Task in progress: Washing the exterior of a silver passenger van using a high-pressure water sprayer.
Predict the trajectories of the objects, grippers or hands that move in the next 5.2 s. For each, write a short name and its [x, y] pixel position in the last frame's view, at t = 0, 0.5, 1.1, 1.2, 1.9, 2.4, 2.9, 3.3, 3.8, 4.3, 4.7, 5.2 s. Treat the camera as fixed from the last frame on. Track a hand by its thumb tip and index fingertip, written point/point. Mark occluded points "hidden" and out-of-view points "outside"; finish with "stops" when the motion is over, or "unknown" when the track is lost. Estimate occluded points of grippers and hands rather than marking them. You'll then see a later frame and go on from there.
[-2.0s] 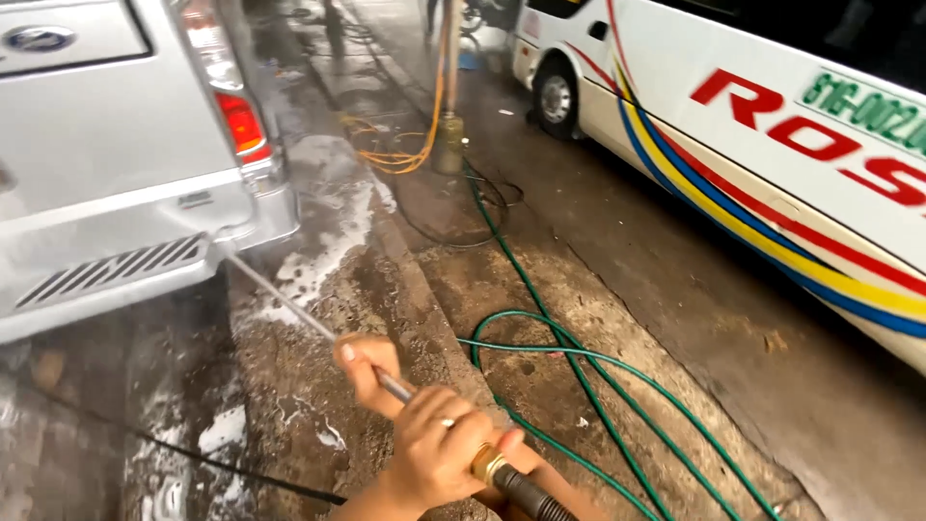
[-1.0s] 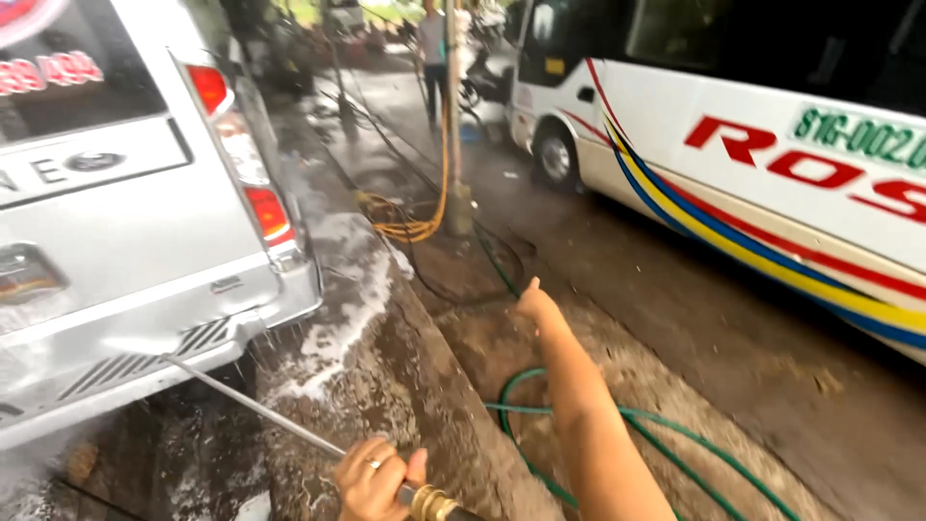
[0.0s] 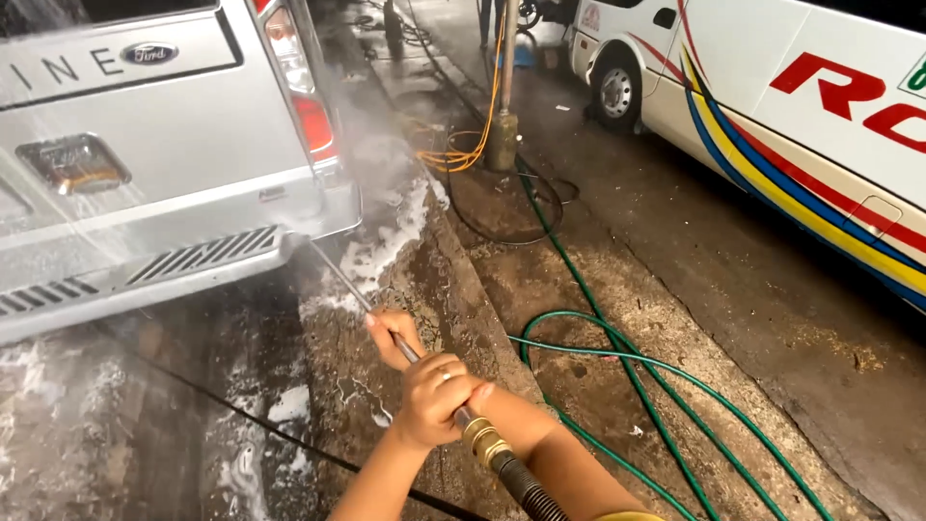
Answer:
metal pressure washer wand: [405, 350] [370, 353] [356, 283] [353, 277] [325, 258] [360, 175] [219, 131] [153, 183] [26, 181] [83, 176] [276, 167] [374, 212]
left hand: [491, 385]/[470, 393] [456, 382]/[430, 401] [508, 420]/[474, 421] [467, 431]/[454, 411] [448, 435]/[411, 400] [468, 329]/[477, 287] [380, 254]/[371, 230] [250, 238]/[252, 215] [124, 226]/[127, 201] [204, 222]/[200, 199] [393, 256]/[387, 240] [525, 291]/[509, 283]
right hand: [366, 319]/[386, 338] [316, 318]/[343, 333] [277, 202]/[288, 209] [265, 196]/[281, 206] [264, 195]/[261, 196] [275, 22]/[281, 54] outside [49, 175]/[93, 146] outside outside [172, 103]/[206, 119] [333, 217]/[353, 220]

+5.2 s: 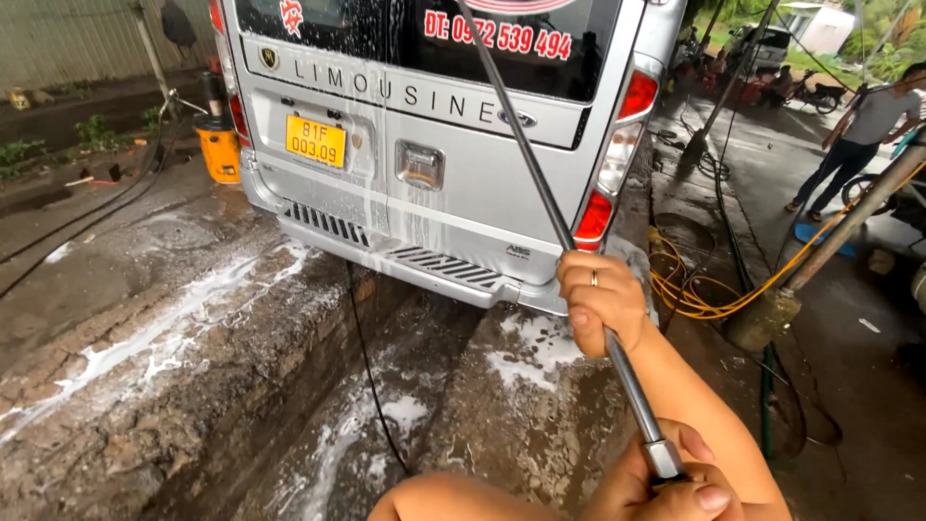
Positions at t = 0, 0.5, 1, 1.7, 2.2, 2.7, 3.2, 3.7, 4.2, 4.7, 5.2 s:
metal pressure washer wand: [600, 311] [667, 304] [577, 253] [469, 242] [438, 224] [399, 279] [491, 278] [518, 343] [684, 368] [647, 442] [915, 514]
left hand: [715, 494]/[698, 469] outside/[769, 478] [670, 388]/[663, 364] [557, 359]/[551, 343] [522, 351]/[522, 335] [467, 353]/[467, 342] [587, 455]/[585, 421] [527, 308]/[503, 252] [734, 288]/[720, 285] [678, 387]/[667, 393] outside
right hand: [572, 300]/[580, 309] [671, 292]/[652, 300] [548, 208]/[556, 225] [430, 201]/[451, 219] [394, 189]/[422, 204] [362, 251]/[381, 261] [452, 264]/[470, 278] [514, 394]/[528, 394] outside/[706, 491] outside outside

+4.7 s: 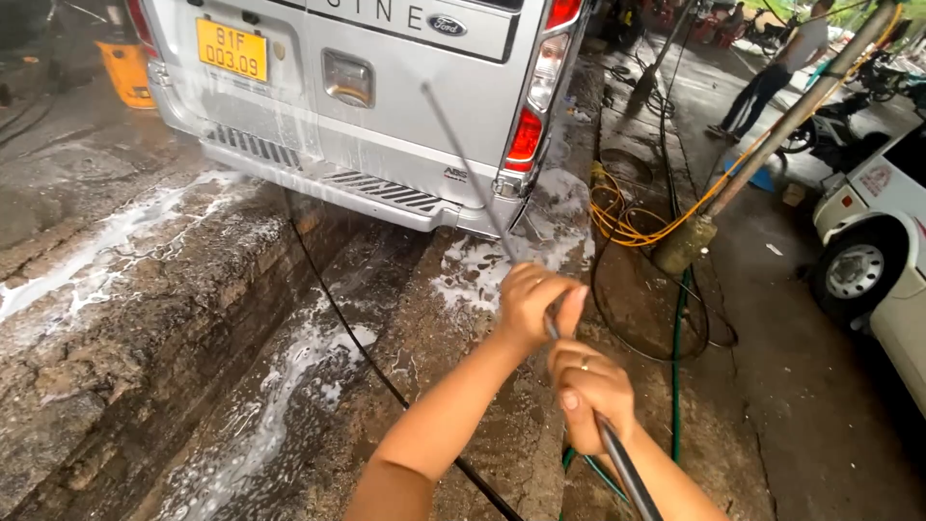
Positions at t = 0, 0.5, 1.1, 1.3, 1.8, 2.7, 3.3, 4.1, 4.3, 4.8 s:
metal pressure washer wand: [553, 330] [717, 342] [622, 408] [598, 409] [587, 309] [446, 251] [368, 270] [319, 131] [324, 185] [323, 291]
left hand: [583, 288]/[575, 294] [807, 294]/[771, 283] [667, 380]/[651, 383] [633, 382]/[618, 386] [645, 266]/[612, 265] [487, 207]/[475, 204] [385, 237]/[385, 245] [353, 81]/[343, 84] [351, 146]/[344, 152] [346, 260]/[344, 264]
right hand: [570, 395]/[574, 403] [779, 510]/[746, 487] [659, 494]/[655, 499] [632, 473]/[636, 492] [657, 443]/[627, 434] [452, 320]/[470, 333] [357, 291]/[370, 309] [314, 180]/[351, 200] [328, 219]/[351, 240] [309, 310]/[337, 322]

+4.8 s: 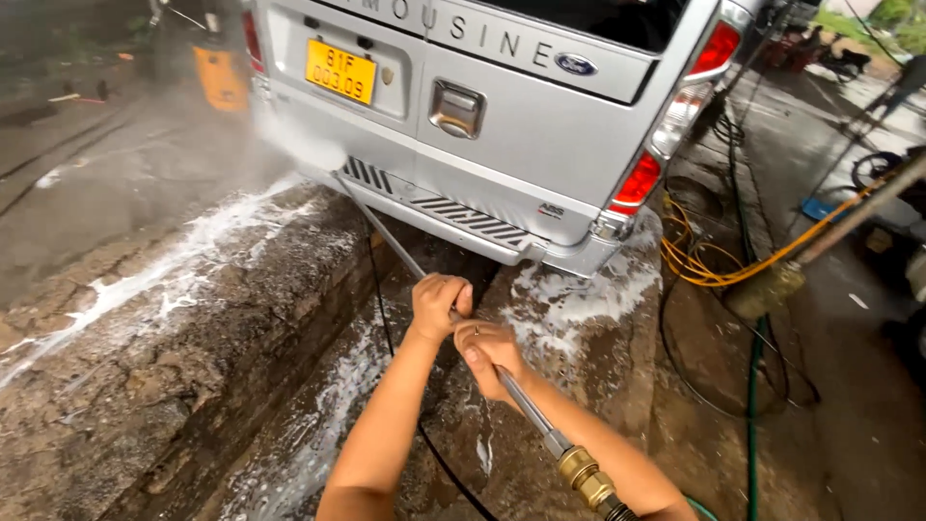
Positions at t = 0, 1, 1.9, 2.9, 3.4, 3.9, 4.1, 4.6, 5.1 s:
metal pressure washer wand: [456, 318] [546, 444] [567, 472] outside outside outside outside [768, 491] [733, 352]
left hand: [467, 284]/[464, 287] [565, 413]/[563, 414] [589, 436]/[586, 435] [643, 512]/[647, 503] [581, 483]/[580, 479] unknown
right hand: [466, 349]/[479, 357] outside outside outside unknown

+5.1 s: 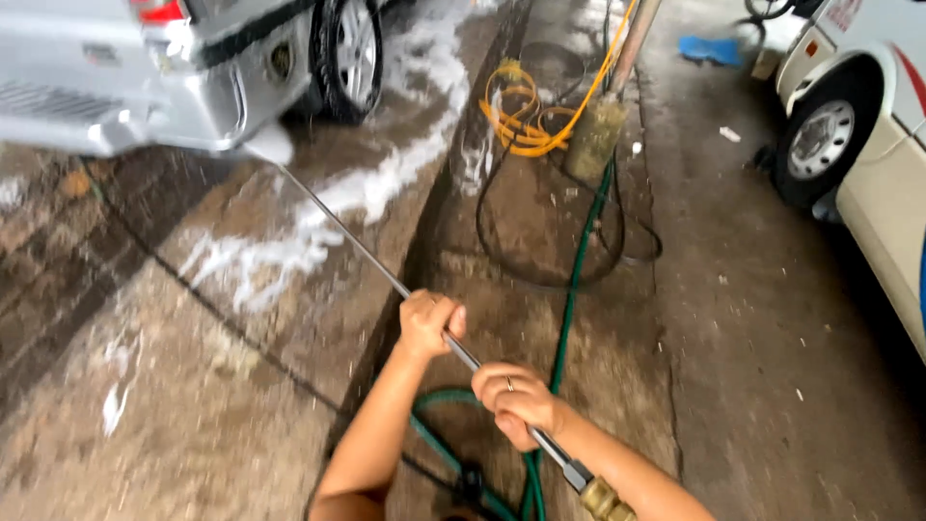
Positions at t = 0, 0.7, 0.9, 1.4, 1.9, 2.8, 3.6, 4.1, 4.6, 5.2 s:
metal pressure washer wand: [431, 323] [472, 204] [482, 188] [497, 183] [523, 146] [512, 175] [521, 160] [516, 121] [518, 90] [540, 34]
left hand: [463, 303]/[455, 308] [487, 200]/[477, 209] [495, 193]/[483, 201] [503, 187]/[493, 193] [532, 159]/[521, 166] [500, 199]/[496, 197] [510, 180]/[507, 180] [516, 134]/[508, 142] [515, 101]/[509, 109] [533, 39]/[527, 45]
right hand: [499, 415]/[508, 419] [553, 232]/[544, 250] [565, 217]/[556, 234] [576, 203]/[565, 220] [596, 165]/[588, 183] [629, 189]/[611, 211] [627, 164]/[616, 187] [594, 117]/[592, 135] [576, 88]/[577, 106] [607, 43]/[605, 62]

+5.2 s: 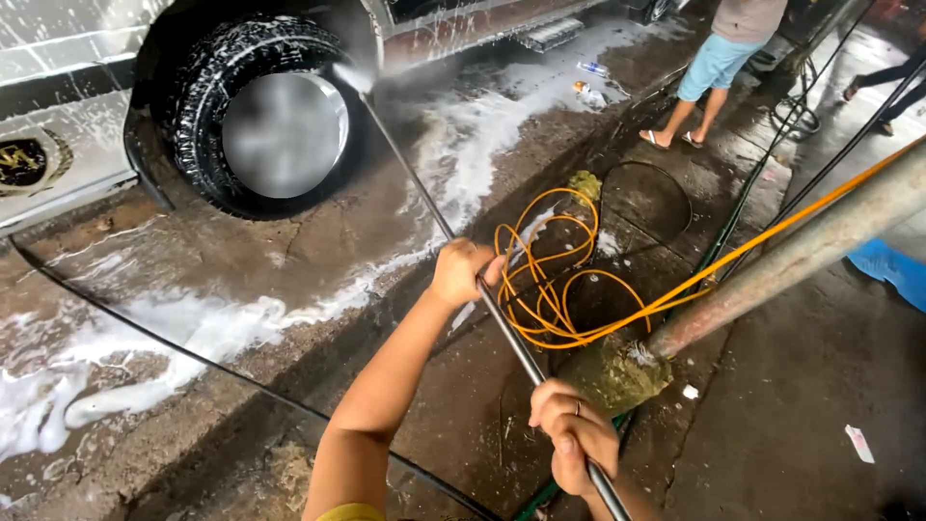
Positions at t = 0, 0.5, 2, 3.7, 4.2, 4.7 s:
metal pressure washer wand: [477, 282] [483, 312] [467, 344] [511, 298] [412, 324] [361, 219]
left hand: [500, 260]/[487, 265] [494, 286]/[481, 295] [466, 306]/[459, 317] [540, 287]/[513, 291] [433, 301]/[417, 316] [368, 189]/[361, 199]
right hand: [562, 433]/[564, 443] [591, 426]/[585, 439] [631, 466]/[610, 466] unknown

